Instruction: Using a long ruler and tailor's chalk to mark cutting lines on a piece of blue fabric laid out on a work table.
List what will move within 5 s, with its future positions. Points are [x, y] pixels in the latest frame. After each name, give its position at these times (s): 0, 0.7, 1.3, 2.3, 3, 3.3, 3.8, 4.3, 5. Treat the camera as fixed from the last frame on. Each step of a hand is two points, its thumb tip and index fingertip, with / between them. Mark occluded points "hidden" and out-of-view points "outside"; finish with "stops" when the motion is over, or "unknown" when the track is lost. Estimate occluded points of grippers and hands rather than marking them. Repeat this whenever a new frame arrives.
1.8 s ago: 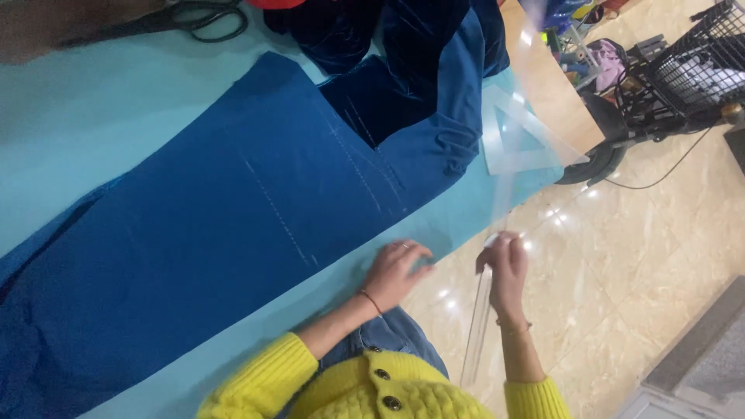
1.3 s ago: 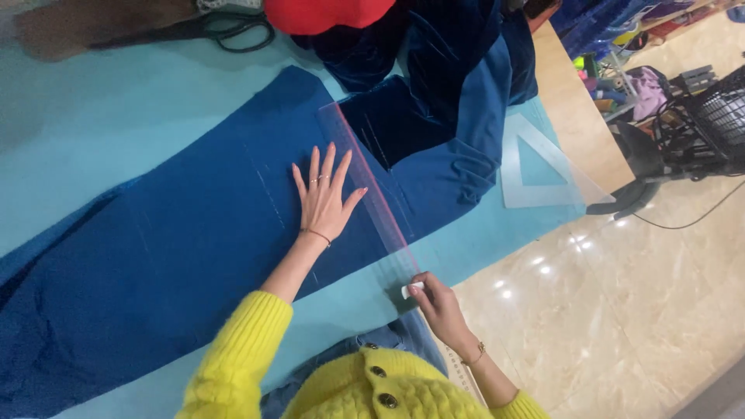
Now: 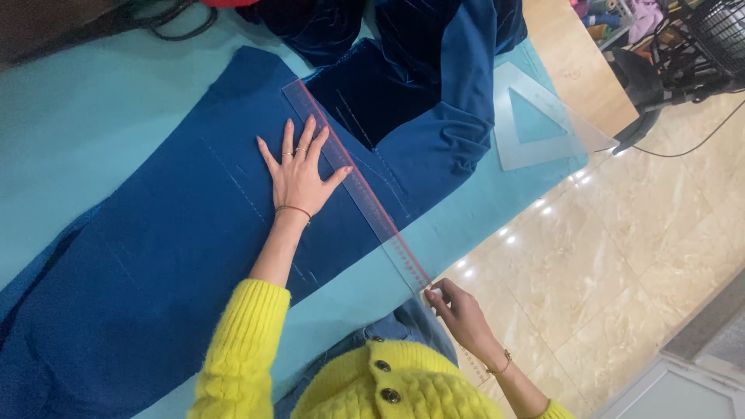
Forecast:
long clear ruler with red edge: [385, 233] [386, 232] [386, 233] [387, 234] [385, 232] [391, 237] [420, 287] [411, 287] [417, 275]
white tailor's chalk: [433, 294] [415, 212] [323, 98] [359, 160] [432, 250] [438, 292] [432, 300] [425, 308] [434, 293]
left hand: [351, 169]/[327, 125] [349, 168]/[322, 128] [349, 174]/[323, 127] [375, 213]/[348, 166] [378, 210]/[346, 162] [387, 222]/[349, 163] [377, 214]/[352, 174] [350, 209]/[330, 179] [365, 195]/[348, 160]
right hand: [429, 292]/[431, 305] [417, 207]/[412, 205] [317, 99]/[317, 93] [358, 156]/[357, 153] [435, 251]/[432, 250] [437, 290]/[436, 295] [433, 296]/[433, 309] [427, 303]/[429, 314] [431, 291]/[430, 294]

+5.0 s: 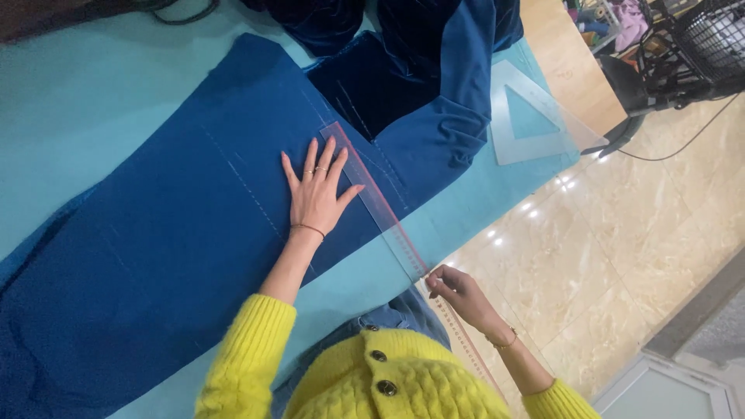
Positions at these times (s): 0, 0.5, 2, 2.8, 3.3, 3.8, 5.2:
long clear ruler with red edge: [413, 265] [410, 270] [412, 271] [413, 272] [465, 322] [466, 319] [461, 310]
white tailor's chalk: [430, 283] [421, 288] [344, 126] [396, 171] [457, 232] [455, 228] hidden
left hand: [363, 185]/[346, 150] [347, 175]/[333, 161] [365, 189]/[345, 160] [374, 199]/[347, 163] [429, 250]/[404, 207] [432, 248]/[403, 213] [430, 247]/[404, 204]
right hand: [426, 281]/[425, 285] [420, 286]/[422, 292] [342, 129]/[347, 127] [394, 169]/[406, 171] [459, 230]/[459, 230] [456, 225]/[456, 228] [403, 174]/[405, 177]

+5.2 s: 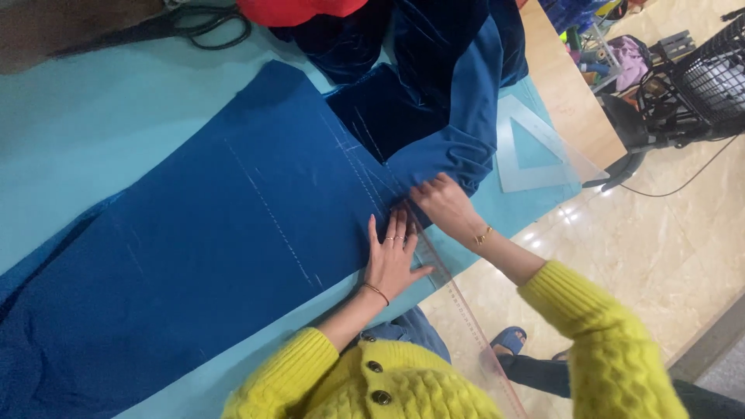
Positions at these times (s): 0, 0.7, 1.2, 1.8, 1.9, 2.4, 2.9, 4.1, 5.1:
long clear ruler with red edge: [467, 332] [431, 261] [438, 246] [439, 247] [437, 247] [441, 244] stops
white tailor's chalk: hidden [456, 285] [466, 276] [462, 274] [461, 275] [464, 265] [465, 263] [467, 262] [440, 213]
left hand: [437, 268]/[414, 224] [382, 198]/[345, 153] [381, 187]/[349, 150] [369, 182]/[342, 163] [368, 180]/[342, 162] [375, 185]/[346, 155] stops
right hand: [414, 195]/[416, 199] [460, 281]/[458, 284] [468, 273]/[465, 276] [463, 270]/[461, 275] [462, 270]/[460, 276] [466, 262]/[465, 269] [468, 259]/[467, 267] [473, 259]/[471, 264] [440, 214]/[442, 215]

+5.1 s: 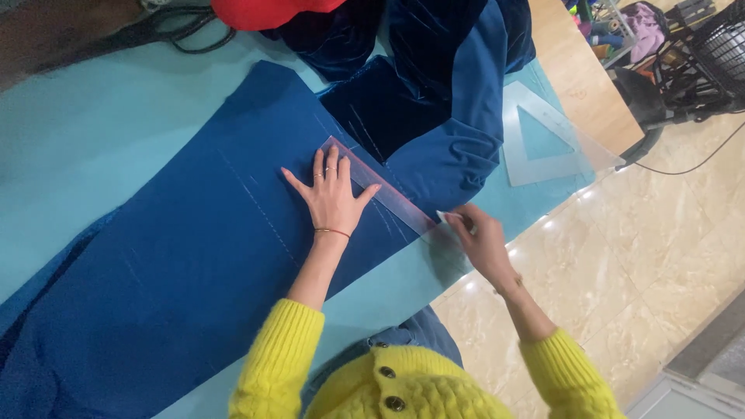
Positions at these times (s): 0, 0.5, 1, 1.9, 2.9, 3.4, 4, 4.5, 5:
long clear ruler with red edge: [447, 244] [444, 240] [444, 247] [457, 258] [337, 335] [323, 338] [319, 331] stops
white tailor's chalk: [443, 216] [405, 194] [347, 144] [486, 285] [400, 345] [352, 378] [348, 367] [357, 353] [252, 205]
left hand: [374, 183]/[347, 159] [377, 184]/[346, 157] [377, 186]/[351, 157] [378, 211]/[342, 174] [298, 333]/[260, 297] [272, 262]/[246, 223] [272, 262]/[242, 220] [276, 266]/[244, 221] [279, 263]/[247, 223]
right hand: [443, 217]/[446, 218] [408, 196]/[409, 199] [346, 147]/[352, 150] [487, 289]/[482, 294] [366, 385]/[366, 392] [349, 379]/[350, 379] [346, 368]/[350, 369] [355, 354]/[361, 353] [250, 204]/[254, 204]

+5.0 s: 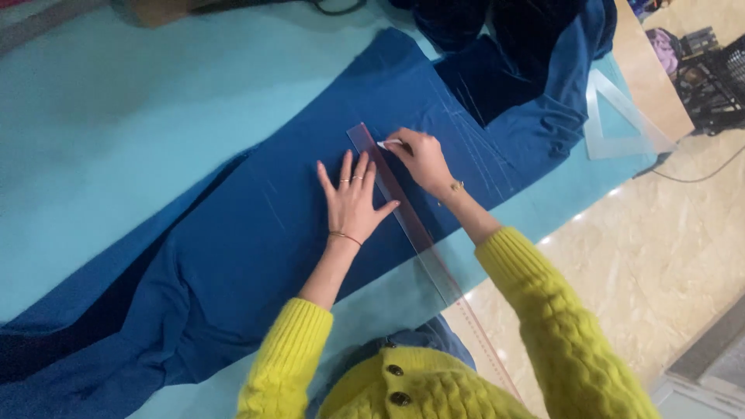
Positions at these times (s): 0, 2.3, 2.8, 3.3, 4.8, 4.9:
long clear ruler with red edge: [433, 265] hidden [378, 258] [335, 286] [333, 338] [330, 338]
white tailor's chalk: [387, 144] hidden [411, 281] [372, 318] [362, 368] [361, 369]
left hand: [397, 203]/[373, 164] [317, 332]/[275, 317] [307, 327]/[279, 318] [280, 305]/[265, 306] [281, 251]/[259, 216] [279, 251]/[258, 215]

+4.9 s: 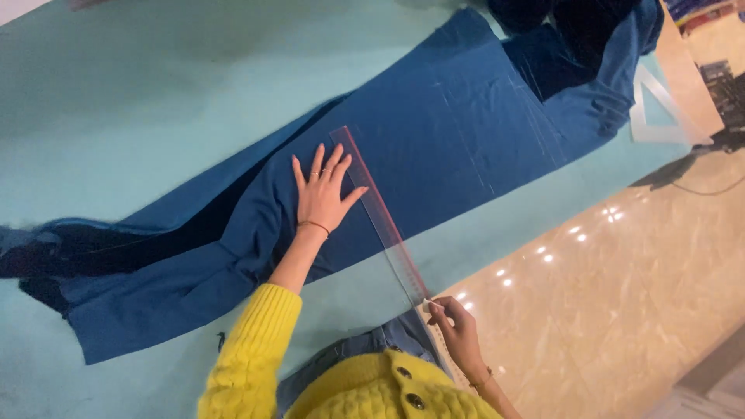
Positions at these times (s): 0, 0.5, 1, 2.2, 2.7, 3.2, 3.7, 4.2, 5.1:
long clear ruler with red edge: [405, 271] [403, 268] [404, 271] [406, 267] [405, 268] [413, 272] [410, 233] [357, 158] [340, 150]
white tailor's chalk: [430, 305] [427, 304] [426, 305] [344, 133] [417, 217] [438, 323] [473, 245] [530, 144] [451, 68]
left hand: [365, 188]/[348, 156] [366, 189]/[351, 156] [369, 194]/[352, 159] [372, 199]/[355, 157] [371, 198]/[354, 155] [374, 189]/[350, 149] [341, 213]/[353, 210] [307, 181]/[313, 174] [321, 162]/[308, 159]
right hand: [431, 306]/[427, 311] [427, 305]/[423, 307] [428, 307]/[424, 308] [346, 131]/[348, 131] [419, 219]/[422, 219] [443, 322]/[436, 328] [476, 245]/[471, 250] [537, 144]/[531, 150] [448, 65]/[451, 70]

